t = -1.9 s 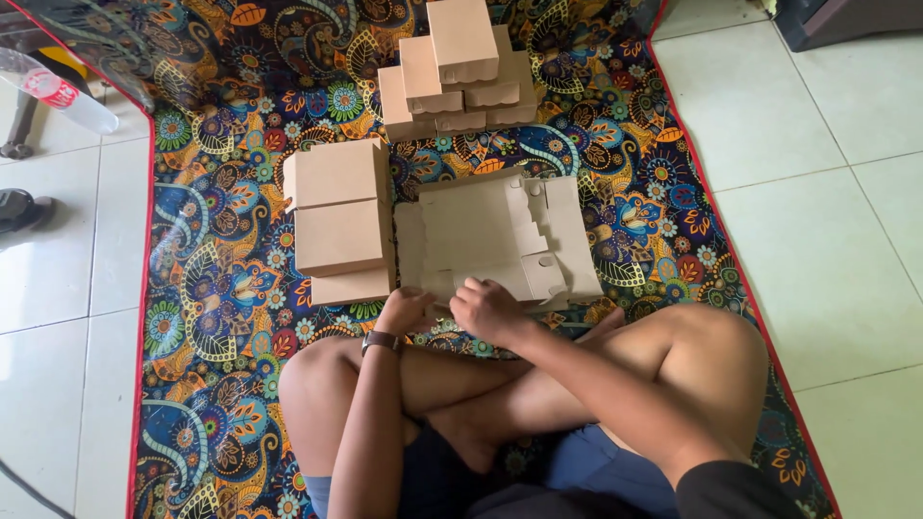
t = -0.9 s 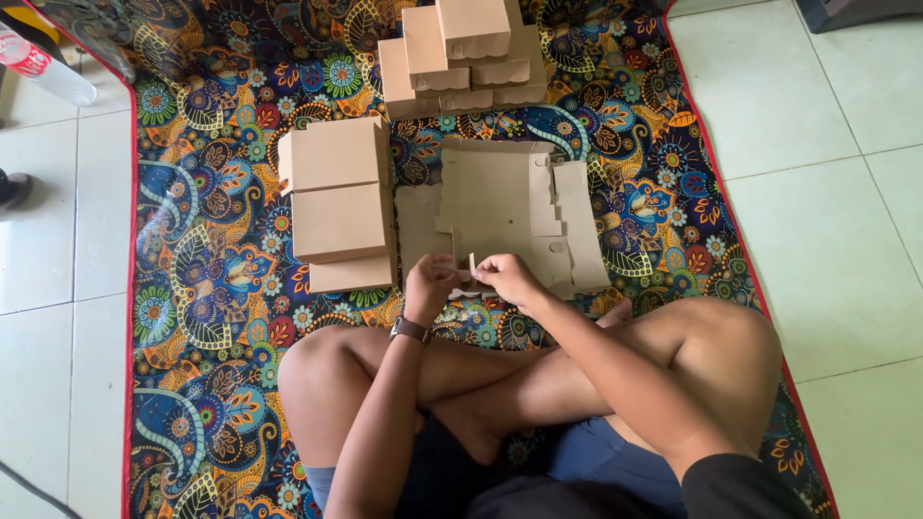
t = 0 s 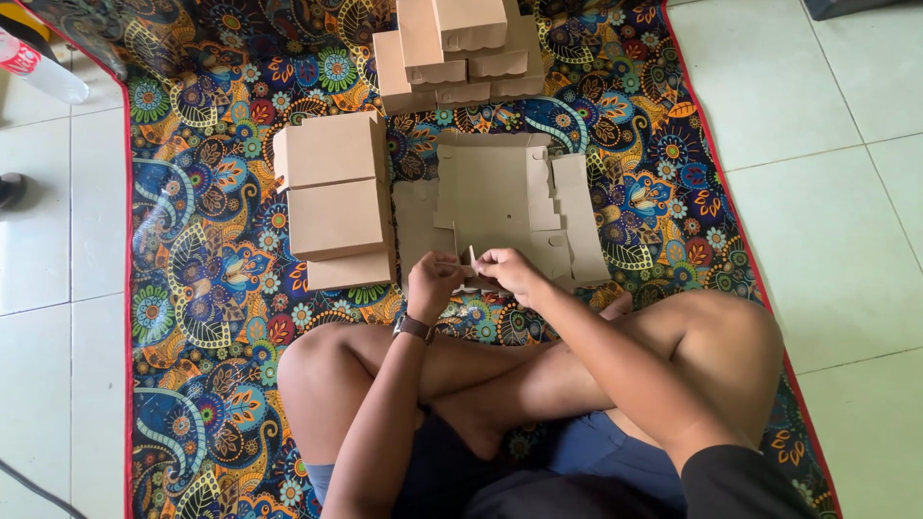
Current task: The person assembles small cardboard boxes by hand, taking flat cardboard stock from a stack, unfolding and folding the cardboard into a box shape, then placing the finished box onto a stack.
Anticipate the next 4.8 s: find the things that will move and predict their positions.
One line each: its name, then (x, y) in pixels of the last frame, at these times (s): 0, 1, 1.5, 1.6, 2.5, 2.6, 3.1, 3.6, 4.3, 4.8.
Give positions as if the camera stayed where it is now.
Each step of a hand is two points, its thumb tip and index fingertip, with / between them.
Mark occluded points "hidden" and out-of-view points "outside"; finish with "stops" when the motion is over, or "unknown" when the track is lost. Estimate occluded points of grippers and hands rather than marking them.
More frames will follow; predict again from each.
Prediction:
brown cardboard box: (495, 206) (488, 209) (484, 186) (481, 185) (486, 193) (486, 194) (492, 197) (499, 221) (539, 238) (517, 231)
left hand: (462, 274)/(455, 263) (458, 278)/(450, 255) (450, 259)/(448, 257) (488, 255)/(477, 239) (495, 270)/(496, 250) (497, 268)/(499, 249) (499, 273)/(507, 251) (470, 247)/(452, 221) (494, 258)/(490, 252) (478, 261)/(481, 262)
right hand: (476, 265)/(475, 267) (495, 273)/(481, 258) (543, 242)/(549, 246) (534, 239)/(538, 249) (511, 261)/(519, 274) (511, 262)/(517, 274) (505, 266)/(522, 234) (543, 256)/(555, 222) (525, 233)/(524, 226) (499, 264)/(498, 261)

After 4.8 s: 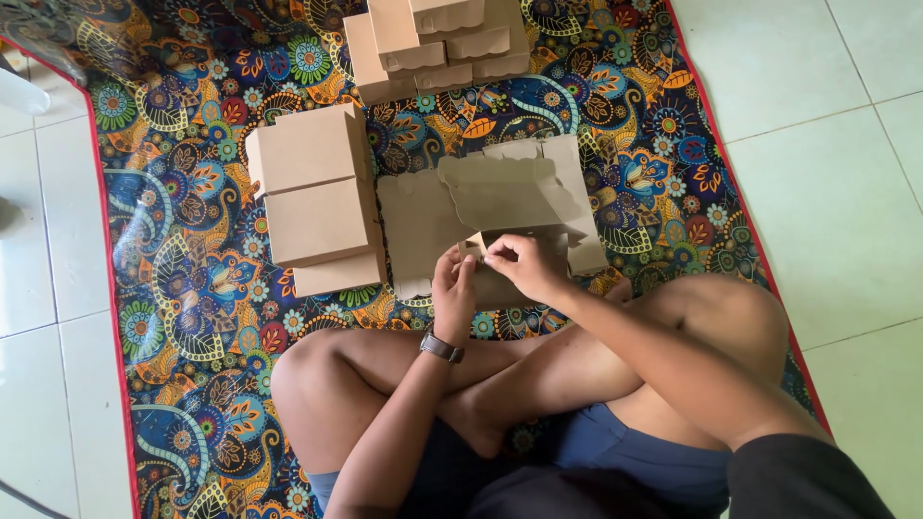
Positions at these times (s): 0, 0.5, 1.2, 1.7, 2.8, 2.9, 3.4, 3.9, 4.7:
brown cardboard box: (505, 223) (509, 225) (511, 228) (510, 231) (460, 253) (460, 248) (465, 239) (464, 237) (477, 236)
left hand: (465, 258)/(469, 259) (469, 259)/(472, 264) (484, 266)/(478, 266) (487, 263)/(479, 249) (476, 257)/(467, 246) (467, 260)/(462, 242) (497, 277)/(490, 250) (483, 267)/(486, 248) (496, 272)/(496, 245)
right hand: (488, 261)/(486, 257) (490, 266)/(486, 266) (493, 268)/(482, 258) (494, 271)/(489, 264) (496, 292)/(502, 243) (498, 293)/(502, 254) (507, 261)/(515, 263) (502, 261)/(511, 264) (492, 256)/(515, 230)

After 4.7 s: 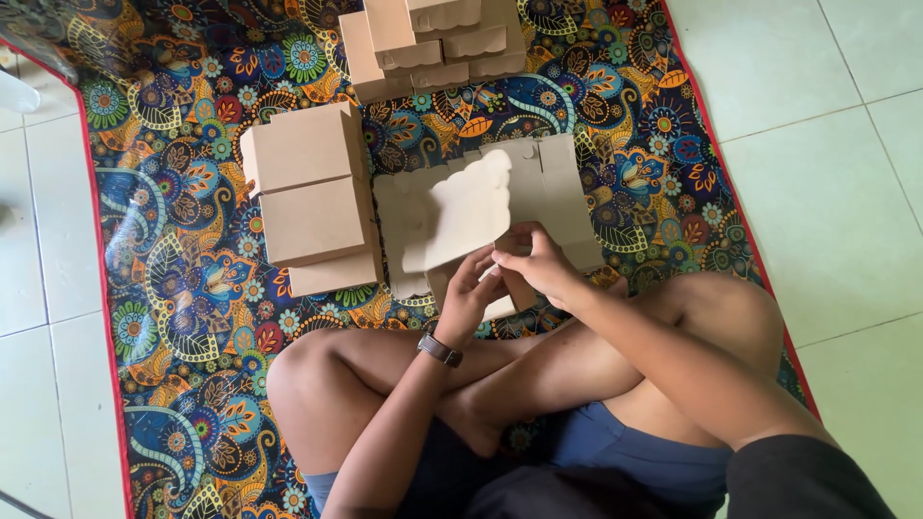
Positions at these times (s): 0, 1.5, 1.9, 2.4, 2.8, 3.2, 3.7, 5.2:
brown cardboard box: (473, 235) (491, 257) (496, 247) (493, 247) (497, 244) (509, 249) (480, 248) (464, 251)
left hand: (491, 271)/(492, 244) (467, 254)/(467, 245) (474, 253)/(471, 252) (477, 254)/(473, 253) (485, 258)/(475, 253) (488, 262)/(470, 245) (409, 241)/(413, 225) (485, 266)/(482, 259)
right hand: (488, 254)/(511, 228) (494, 244)/(497, 256) (490, 253)/(486, 259) (489, 254)/(488, 256) (492, 251)/(492, 247) (494, 252)/(491, 259) (528, 237)/(542, 222) (497, 252)/(501, 252)

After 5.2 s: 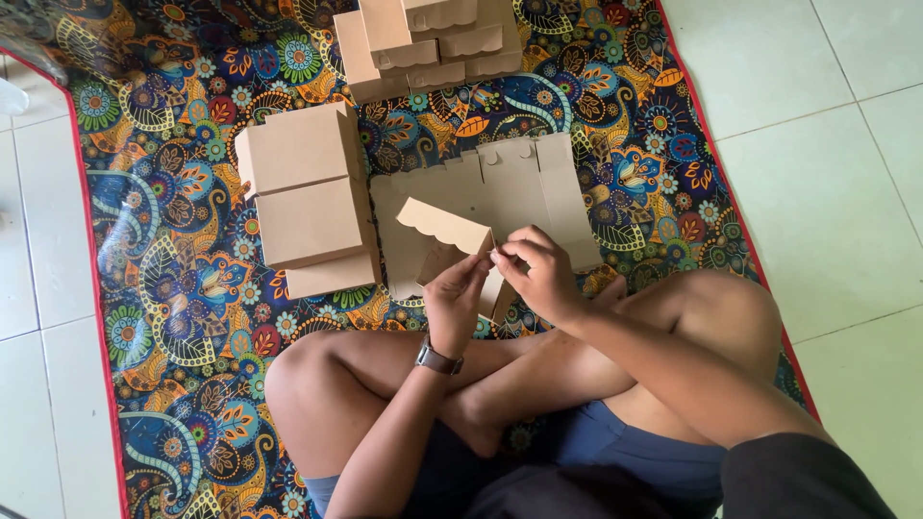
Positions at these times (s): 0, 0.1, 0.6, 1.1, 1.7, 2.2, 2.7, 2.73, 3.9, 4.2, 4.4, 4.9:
brown cardboard box: (461, 252) (462, 252) (460, 253) (462, 246) (471, 246) (468, 233) (469, 231) (468, 232) (471, 227) (467, 227) stops
left hand: (483, 267)/(480, 260) (482, 266)/(480, 259) (481, 261)/(480, 256) (486, 270)/(487, 256) (434, 251)/(391, 220) (417, 250)/(416, 212) (413, 246)/(416, 213) (412, 244)/(414, 212) (427, 242)/(413, 212) (412, 241)/(405, 208) (417, 243)/(417, 221) (423, 265)/(426, 248)
right hand: (495, 253)/(500, 253) (494, 253)/(499, 253) (494, 255)/(495, 254) (486, 261)/(497, 252) (521, 241)/(531, 192) (538, 213)/(509, 186) (525, 217)/(504, 183) (523, 215)/(504, 180) (510, 216)/(508, 199) (514, 204)/(501, 165) (531, 210)/(501, 192) (518, 232)/(505, 238)

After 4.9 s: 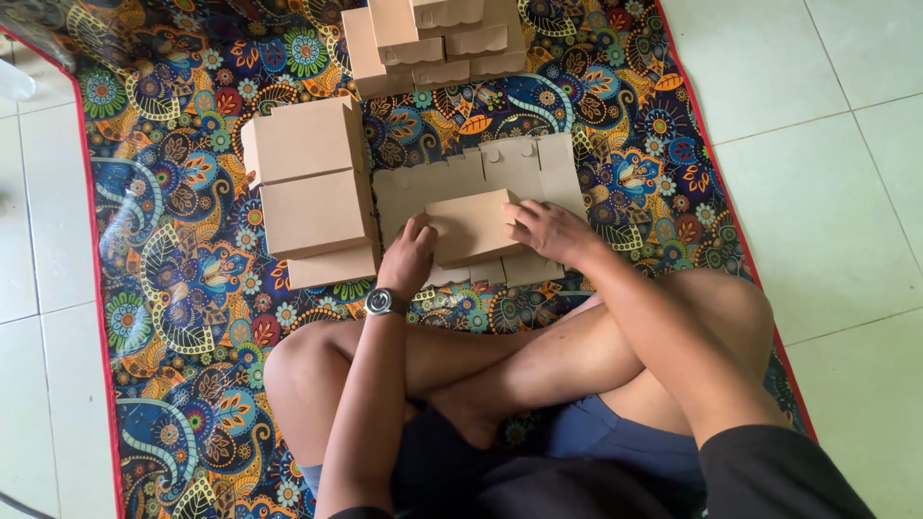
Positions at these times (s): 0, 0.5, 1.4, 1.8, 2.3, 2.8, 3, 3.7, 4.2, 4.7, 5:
brown cardboard box: (473, 228) (474, 224) (291, 134) (289, 142) (293, 157) stops
left hand: (429, 254)/(432, 238) (435, 246)/(428, 231) (242, 162)/(229, 143) (245, 172)/(233, 154) (254, 160)/(224, 140) (279, 275)/(258, 262) (287, 317)/(263, 307) (585, 333)/(562, 328) (630, 352)/(635, 323) (634, 463)/(638, 428) (630, 436)/(635, 390)
right hand: (523, 224)/(510, 229) (527, 226)/(512, 211) (368, 150)/(350, 134) (367, 156)/(352, 147) (480, 388)/(475, 388) (786, 509)/(798, 496) (734, 502)/(746, 476) (763, 413)/(816, 375) (809, 442)/(775, 403) (602, 274)/(588, 238) (554, 295)/(538, 248)

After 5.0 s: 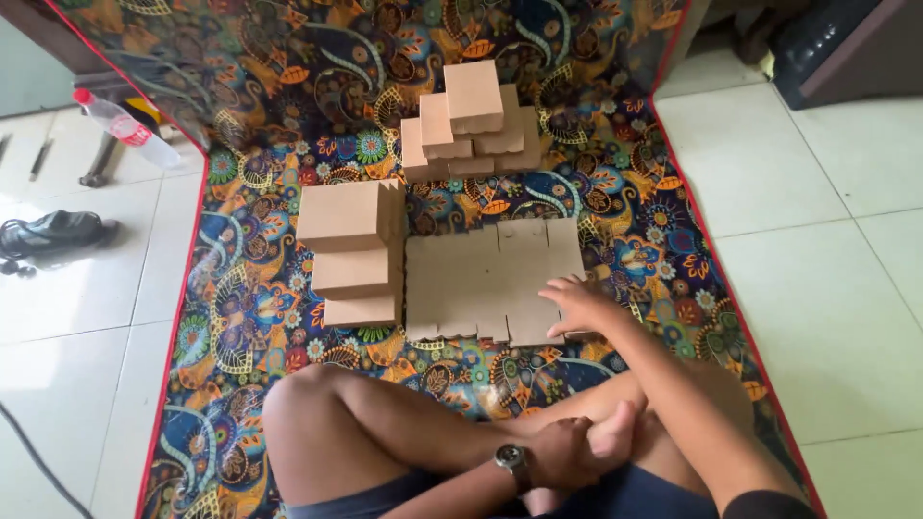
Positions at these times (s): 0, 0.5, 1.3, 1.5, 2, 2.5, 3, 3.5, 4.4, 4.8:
flat cardboard box blank: (495, 281) (495, 281) (495, 281) (498, 252) (499, 244) (549, 214) (507, 222) (509, 249) (503, 232) (505, 233)
left hand: (595, 460)/(607, 419) (477, 330)/(469, 292) (471, 300)/(471, 287) (472, 299)/(471, 287) (467, 275)/(469, 269) (502, 297)/(507, 285) (471, 247)/(472, 254) (467, 301)/(458, 281) (472, 292)/(486, 264) (500, 299)/(505, 270)
right hand: (549, 331)/(540, 288) (555, 277)/(574, 246) (544, 314)/(531, 287) (544, 306)/(536, 291) (542, 271)/(552, 273) (611, 214)/(611, 223) (494, 280)/(494, 263) (559, 270)/(579, 254) (538, 294)/(524, 275) (530, 297)/(523, 271)

